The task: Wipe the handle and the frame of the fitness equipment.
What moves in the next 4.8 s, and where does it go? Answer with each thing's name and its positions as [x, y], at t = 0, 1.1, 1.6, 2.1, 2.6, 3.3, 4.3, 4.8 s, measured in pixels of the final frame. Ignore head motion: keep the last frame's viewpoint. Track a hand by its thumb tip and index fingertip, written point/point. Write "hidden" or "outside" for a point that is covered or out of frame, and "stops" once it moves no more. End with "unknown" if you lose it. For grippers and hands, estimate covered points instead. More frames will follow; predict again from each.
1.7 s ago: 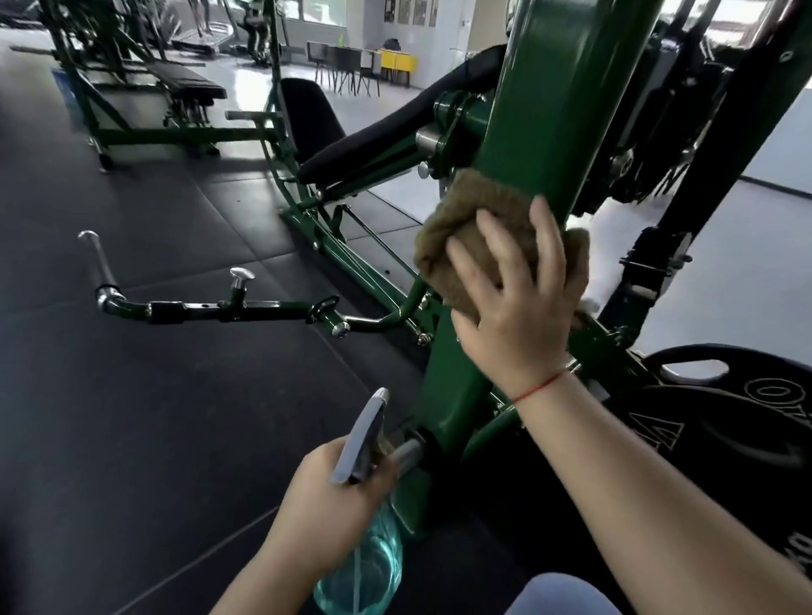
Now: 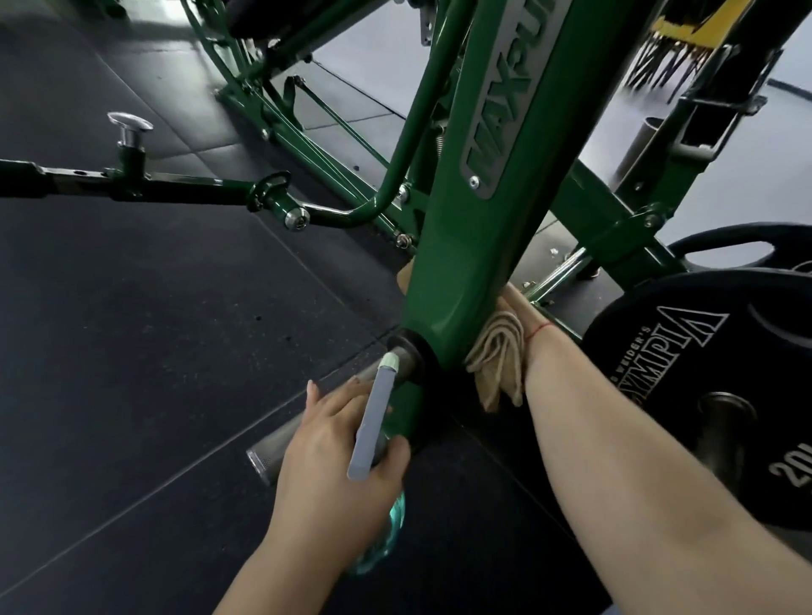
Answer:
teal spray bottle: [378, 507] [262, 552] [157, 563] [148, 571] [176, 554] [211, 532] [185, 550] [137, 547]
brown cleaning cloth: [488, 342] [412, 437] [263, 459] [370, 372] [349, 406] [355, 450] [385, 422] [343, 447]
left hand: [396, 441]/[395, 414] [297, 449]/[269, 465] [189, 463]/[163, 481] [174, 454]/[170, 466] [204, 446]/[193, 457] [239, 438]/[237, 444] [225, 445]/[218, 462] [188, 454]/[183, 456]
right hand: [474, 266]/[463, 275] [429, 376]/[437, 370] [229, 440]/[262, 412] [322, 349]/[342, 335] [281, 376]/[302, 386] [371, 421]/[396, 405] [401, 381]/[445, 388] [321, 420]/[363, 384]

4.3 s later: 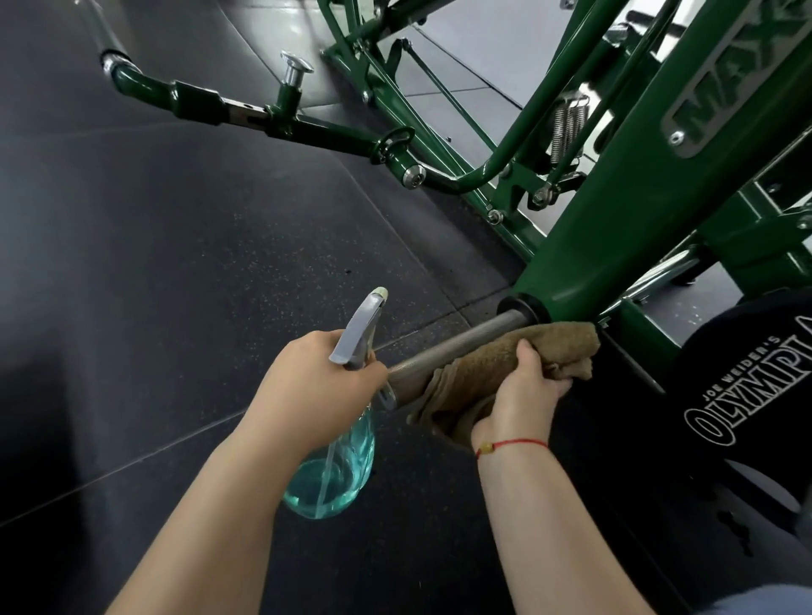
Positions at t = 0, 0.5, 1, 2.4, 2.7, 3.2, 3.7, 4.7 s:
teal spray bottle: [336, 444] [299, 432] [299, 428] [380, 431] [389, 426] [415, 417] [459, 421] [467, 438]
brown cleaning cloth: [495, 378] [474, 387] [430, 380] [615, 133] [623, 219] [659, 168] [567, 274] [675, 280]
left hand: [373, 364]/[364, 377] [342, 364]/[337, 366] [333, 362]/[317, 364] [436, 349]/[391, 361] [443, 350]/[392, 350] [463, 340]/[423, 352] [495, 353]/[464, 359] [508, 373]/[477, 371]
right hand: [523, 341]/[558, 357] [457, 358]/[497, 333] [380, 343]/[405, 343] [646, 131]/[629, 85] [553, 254]/[542, 199] [675, 202]/[674, 141] [544, 308]/[560, 254] [723, 216]/[719, 186]

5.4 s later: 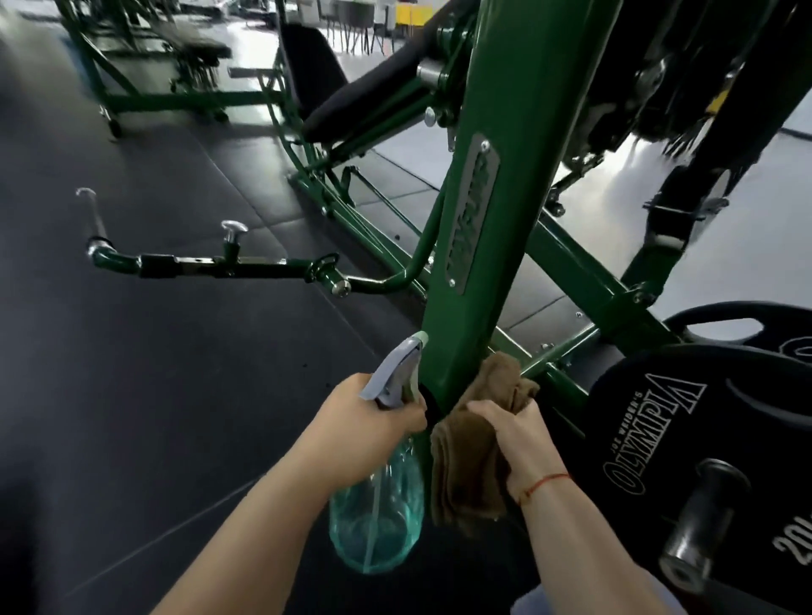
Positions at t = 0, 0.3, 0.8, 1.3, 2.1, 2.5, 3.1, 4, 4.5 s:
teal spray bottle: [379, 482] [387, 500] [291, 444] [199, 403] hidden hidden hidden hidden hidden
brown cleaning cloth: [480, 441] [483, 462] [391, 366] [328, 315] hidden hidden hidden hidden outside
left hand: [418, 415]/[371, 418] [442, 432]/[428, 425] [323, 382]/[333, 383] [254, 311]/[268, 302] unknown
right hand: [461, 403]/[481, 393] [444, 405]/[477, 393] [403, 349]/[377, 290] [312, 327]/[278, 314] unknown

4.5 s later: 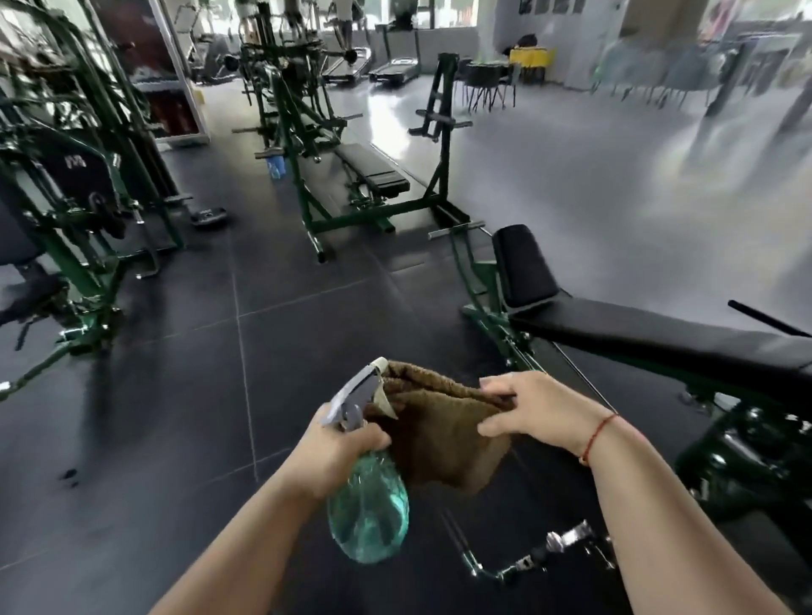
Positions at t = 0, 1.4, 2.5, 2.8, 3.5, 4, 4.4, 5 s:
teal spray bottle: [365, 482] [491, 357] [405, 477] [404, 481] [381, 451] [379, 441] [377, 429] [368, 429]
brown cleaning cloth: [441, 425] [540, 365] [487, 565] [481, 560] [454, 530] [438, 505] [429, 471] [410, 463]
left hand: [393, 444]/[380, 445] [521, 337]/[541, 346] [421, 492]/[424, 487] [421, 491]/[422, 492] [399, 461]/[402, 456] [402, 442]/[405, 442] [397, 428]/[402, 428] [386, 427]/[387, 428]
right hand: [479, 433]/[471, 400] [521, 367]/[540, 356] [479, 562]/[509, 569] [477, 557]/[508, 564] [459, 511]/[473, 528] [446, 480]/[457, 491] [424, 461]/[437, 461] [394, 455]/[399, 439]

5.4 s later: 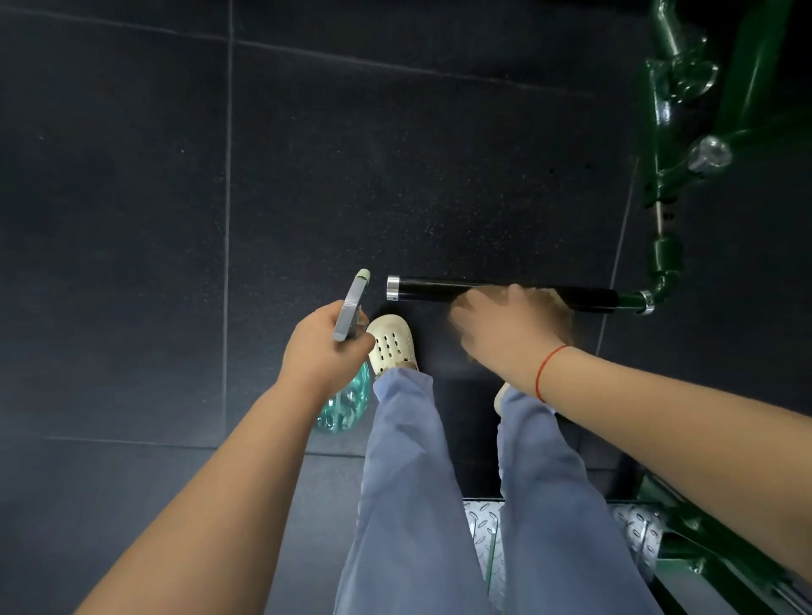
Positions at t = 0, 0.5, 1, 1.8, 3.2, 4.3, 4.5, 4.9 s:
teal spray bottle: [344, 383] [346, 372] [390, 371] [402, 358] [377, 354] [321, 362] [346, 355] [455, 340]
brown cleaning cloth: [514, 317] [429, 270] [449, 286] [576, 303] [560, 359] [412, 336] [449, 352] [632, 337]
left hand: [361, 333]/[366, 331] [363, 320]/[364, 311] [405, 323]/[409, 312] [410, 312]/[417, 303] [395, 309]/[397, 300] [354, 315]/[362, 305] [382, 312]/[383, 303] [507, 308]/[507, 305]
right hand: [490, 344]/[471, 330] [396, 249]/[399, 241] [406, 253]/[433, 252] [567, 286]/[588, 256] [591, 349]/[571, 341] [441, 310]/[424, 309] [462, 318]/[446, 324] [655, 318]/[634, 308]

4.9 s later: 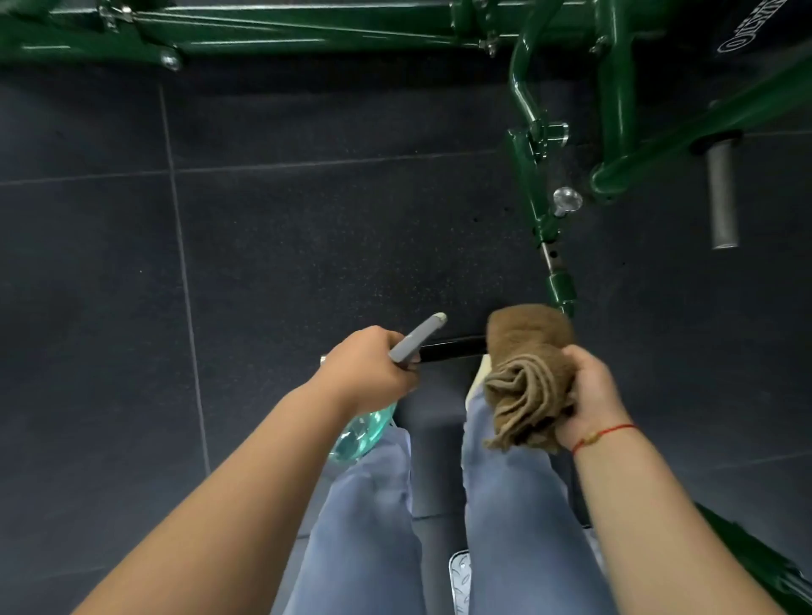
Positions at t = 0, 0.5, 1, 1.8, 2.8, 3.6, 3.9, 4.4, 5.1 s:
teal spray bottle: [368, 412] [484, 338] [480, 302] [476, 328] [433, 303] [463, 301] [470, 299] [469, 273] [479, 238]
brown cleaning cloth: [527, 374] [632, 324] [615, 288] [582, 297] [539, 376] [575, 328] [571, 318] [599, 283] [571, 186]
left hand: [408, 373]/[410, 370] [523, 312]/[521, 304] [513, 306]/[518, 306] [498, 320]/[507, 317] [466, 303]/[473, 301] [495, 296]/[502, 299] [505, 294]/[514, 295] [505, 259]/[507, 255] [507, 211]/[508, 213]
right hand: [542, 353]/[521, 348] [640, 299]/[631, 304] [613, 265]/[612, 253] [581, 314]/[551, 300] [555, 331]/[540, 340] [582, 267]/[590, 289] [575, 303]/[592, 275] [601, 269]/[599, 243] [570, 184]/[563, 156]

